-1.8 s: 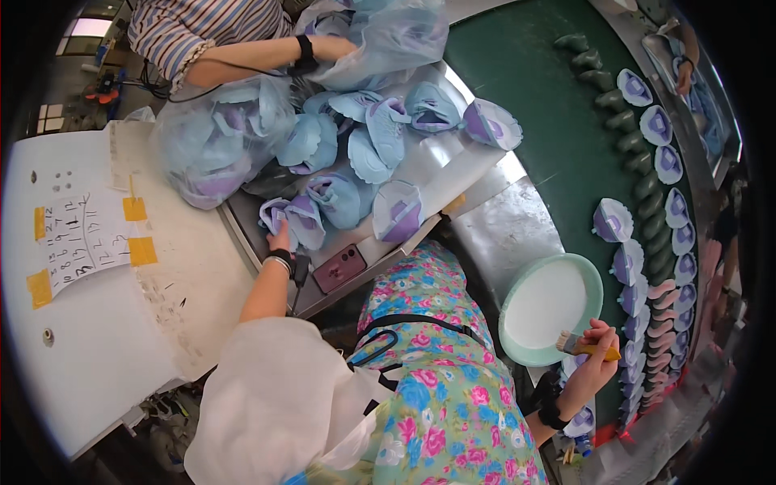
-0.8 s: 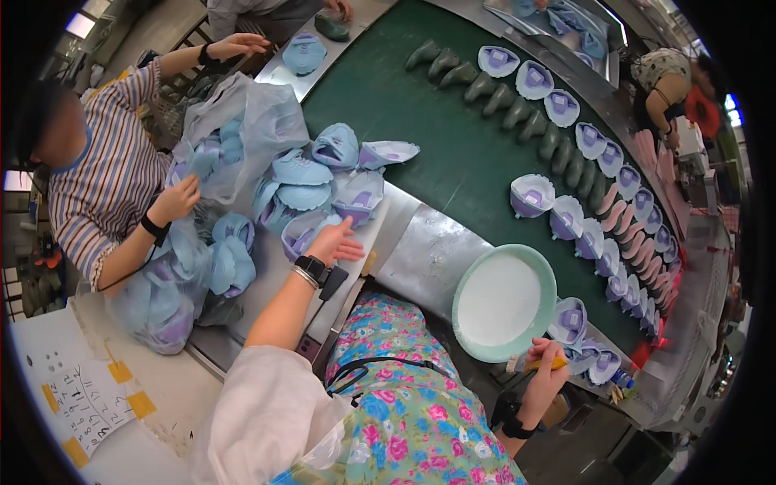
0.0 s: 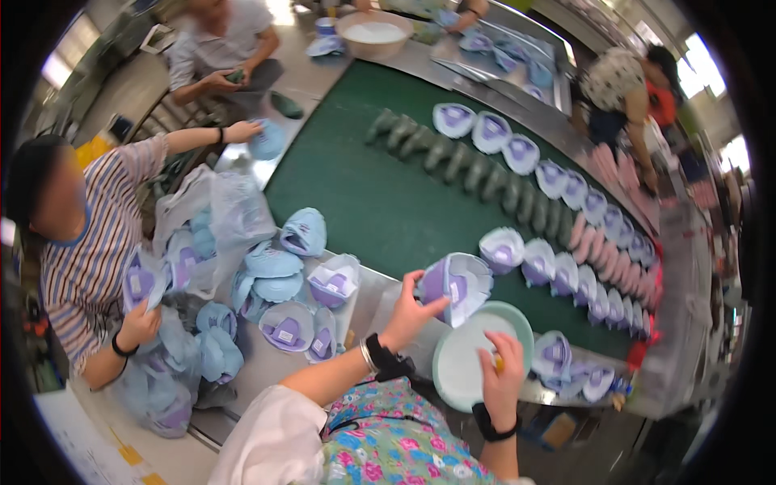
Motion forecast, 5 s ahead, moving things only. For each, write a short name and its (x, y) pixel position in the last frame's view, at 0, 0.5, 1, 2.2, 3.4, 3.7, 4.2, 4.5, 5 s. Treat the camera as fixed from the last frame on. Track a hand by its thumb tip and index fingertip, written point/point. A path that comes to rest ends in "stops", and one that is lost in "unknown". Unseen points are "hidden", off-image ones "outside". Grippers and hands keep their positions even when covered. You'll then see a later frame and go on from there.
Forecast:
yellow-handled glue brush: (497, 360) (468, 402) (524, 398) (514, 381) (524, 382) (541, 392) (532, 372) (528, 356) (489, 352)
blue and purple shoe upper: (457, 287) (456, 368) (443, 450) (467, 382) (470, 406) (477, 324) (495, 248) stops
blue and purple shoe upper: (304, 232) (304, 232) (304, 232) (304, 232) (304, 232) (304, 232) (304, 232) (304, 232) (437, 320)
left hand: (443, 299)/(423, 274) (442, 381)/(459, 337) (420, 451)/(444, 435) (441, 378)/(444, 355) (459, 382)/(465, 387) (449, 312)/(456, 308) (435, 274)/(436, 251) (310, 241)/(294, 214) (442, 310)/(459, 320)
right hand: (482, 352)/(490, 341) (446, 404)/(456, 383) (528, 390)/(526, 389) (515, 384)/(515, 380) (523, 387)/(526, 380) (547, 384)/(543, 391) (545, 367)/(539, 372) (534, 341)/(523, 353) (467, 348)/(471, 332)

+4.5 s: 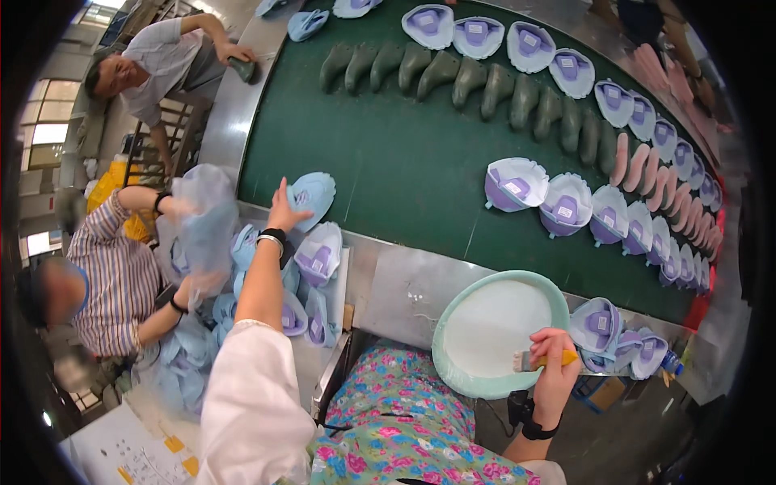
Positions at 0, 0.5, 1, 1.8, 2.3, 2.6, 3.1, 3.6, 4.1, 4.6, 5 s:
yellow-handled glue brush: (544, 359) (479, 359) (450, 426) (525, 361) (521, 386) (514, 417) (533, 384) (531, 393) (550, 394) (535, 371) (455, 347)
blue and purple shoe upper: (310, 198) (446, 290) (412, 375) (426, 361) (447, 355) (457, 356) (456, 377) (460, 416) (475, 173) (522, 181) (522, 181)
blue and purple shoe upper: (318, 253) (318, 253) (318, 253) (318, 253) (318, 253) (318, 253) (318, 253) (318, 253) (318, 253) (318, 253) (343, 251)
left hand: (304, 206)/(282, 182) (423, 295)/(453, 303) (404, 400)/(421, 352) (419, 371)/(424, 338) (437, 362)/(442, 331) (440, 364)/(447, 338) (435, 366)/(448, 351) (450, 391)/(463, 386) (463, 195)/(453, 168) (318, 245)/(299, 229) (336, 249)/(330, 239)
right hand: (556, 338)/(539, 353) (451, 349)/(452, 333) (426, 427)/(431, 410) (517, 366)/(526, 356) (520, 381)/(522, 382) (516, 410)/(515, 412) (526, 391)/(531, 385) (529, 392)/(530, 390) (561, 386)/(556, 390) (542, 349)/(528, 360) (435, 336)/(440, 328)

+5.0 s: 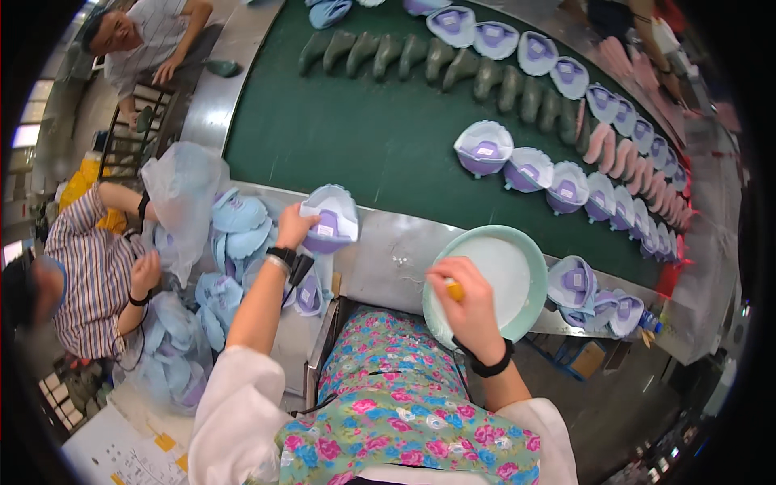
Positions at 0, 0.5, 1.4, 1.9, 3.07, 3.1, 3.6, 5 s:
yellow-handled glue brush: (453, 289) (452, 323) (495, 302) (521, 326) (522, 334) (520, 337) (529, 341) (510, 319)
blue and purple shoe upper: (329, 219) (451, 280) (427, 327) (465, 320) (452, 343) (447, 341) (457, 128) (484, 129)
blue and purple shoe upper: (239, 212) (239, 212) (239, 212) (239, 212) (239, 212) (239, 212) (239, 212) (272, 154)
left hand: (319, 220)/(312, 212) (376, 278)/(388, 233) (399, 316)/(406, 291) (439, 311)/(448, 282) (443, 315)/(453, 324) (438, 304)/(450, 312) (450, 155)/(444, 138) (237, 160)/(238, 144)
right hand: (434, 281)/(438, 272) (428, 323)/(435, 303) (490, 304)/(497, 299) (518, 328)/(522, 323) (522, 334)/(525, 329) (524, 335)/(526, 332) (537, 335)/(535, 337) (492, 309)/(496, 300)

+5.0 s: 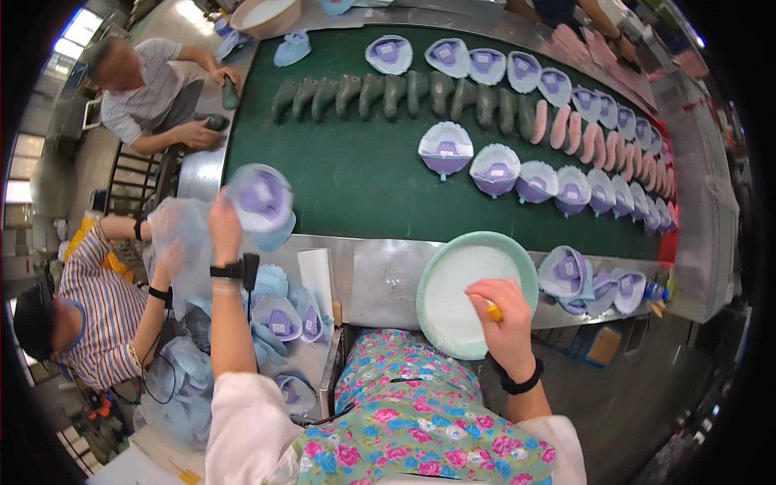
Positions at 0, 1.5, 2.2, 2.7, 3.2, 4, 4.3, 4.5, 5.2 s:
yellow-handled glue brush: (490, 308) (496, 310) (501, 337) (538, 322) (526, 327) (528, 309) (511, 302) (514, 289) (483, 327)
blue and purple shoe upper: (258, 198) (417, 322) (458, 310) (448, 315) (460, 352) (445, 150) stops
blue and purple shoe upper: (276, 233) (276, 233) (276, 233) (276, 233) (276, 233) (276, 233) (298, 225) (338, 200) (434, 355)
left hand: (229, 207)/(228, 193) (395, 324)/(400, 302) (430, 317)/(434, 282) (416, 296)/(429, 298) (436, 327)/(447, 330) (366, 203)/(352, 186) (286, 221)/(279, 219) (329, 208)/(329, 196) (417, 371)/(430, 327)
right hand: (471, 302)/(472, 292) (489, 313)/(495, 305) (501, 330)/(498, 339) (529, 326)/(535, 317) (523, 323)/(525, 325) (537, 303)/(531, 305) (512, 283)/(503, 291) (497, 280)/(492, 279) (469, 327)/(477, 324)

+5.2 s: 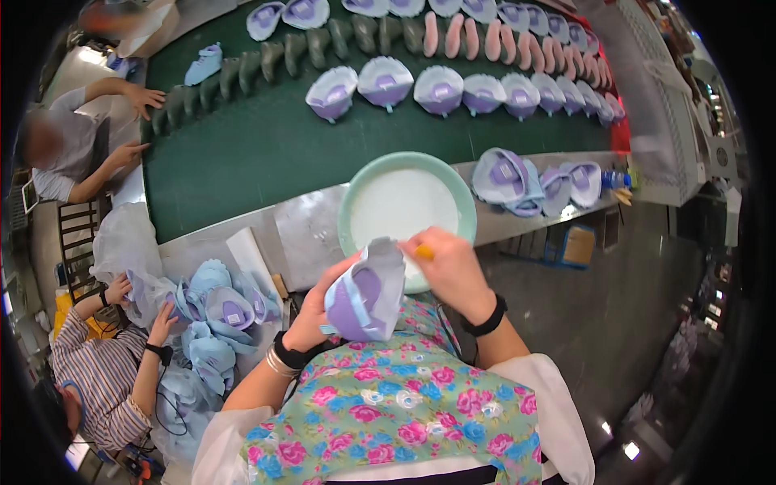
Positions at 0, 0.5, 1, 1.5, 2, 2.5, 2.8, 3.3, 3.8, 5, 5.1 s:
yellow-handled glue brush: (421, 251) (428, 234) (441, 249) (464, 287) (473, 249) (444, 244) (478, 234) (463, 228) (473, 197) (365, 267) (369, 266)
blue and purple shoe upper: (365, 292) (355, 301) (392, 274) (388, 253) (357, 263) (384, 286) (313, 187) (330, 112) (350, 97) stops
blue and purple shoe upper: (257, 298) (257, 298) (257, 298) (257, 298) (257, 298) (257, 298) (257, 298) (257, 298) (257, 298) (366, 204) (368, 201)
left hand: (366, 315)/(364, 266) (335, 308)/(334, 281) (360, 283)/(364, 257) (358, 266)/(356, 230) (333, 256)/(354, 256) (367, 274)/(382, 267) (296, 198)/(305, 193) (346, 139)/(335, 134) (207, 293)/(174, 290) (282, 267)/(270, 244) (267, 260)/(248, 235)
right hand: (404, 254)/(415, 249) (425, 239)/(430, 231) (441, 260)/(443, 244) (456, 279)/(460, 283) (463, 261)/(468, 250) (440, 239)/(447, 241) (480, 222)/(480, 232) (469, 216)/(467, 218) (472, 156)/(475, 190) (344, 282)/(342, 257) (346, 279)/(345, 254)

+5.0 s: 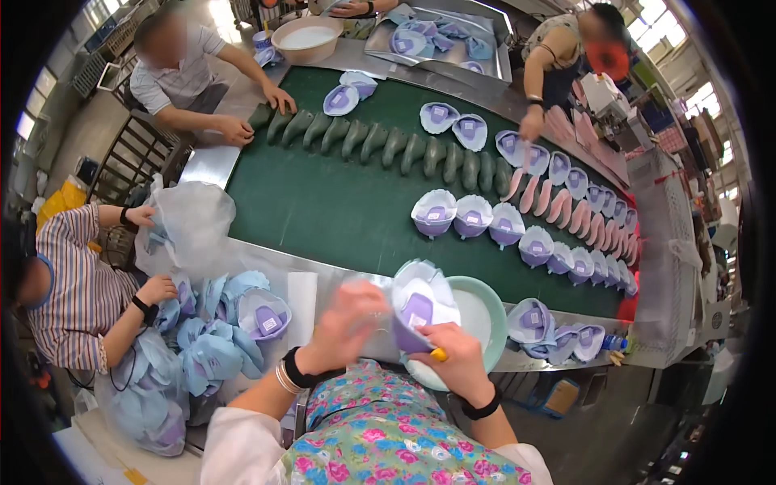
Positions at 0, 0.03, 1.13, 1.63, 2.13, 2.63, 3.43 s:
yellow-handled glue brush: (435, 352) (440, 352) (466, 346) (480, 349) (483, 357) (505, 349) (512, 357)
blue and purple shoe upper: (423, 306) (426, 305) (341, 390) (388, 354) (396, 327) (399, 320) (385, 286)
left hand: (372, 327)/(379, 305) (362, 315)/(365, 289) (357, 400)/(365, 367) (401, 358)/(403, 341) (413, 339)/(416, 316) (408, 331)/(416, 322) (381, 290)/(391, 285)
right hand: (412, 358)/(421, 338) (415, 356)/(426, 337) (463, 348)/(467, 344) (480, 355)/(484, 346) (485, 351)/(481, 357) (506, 347)/(507, 348) (520, 350)/(516, 357)

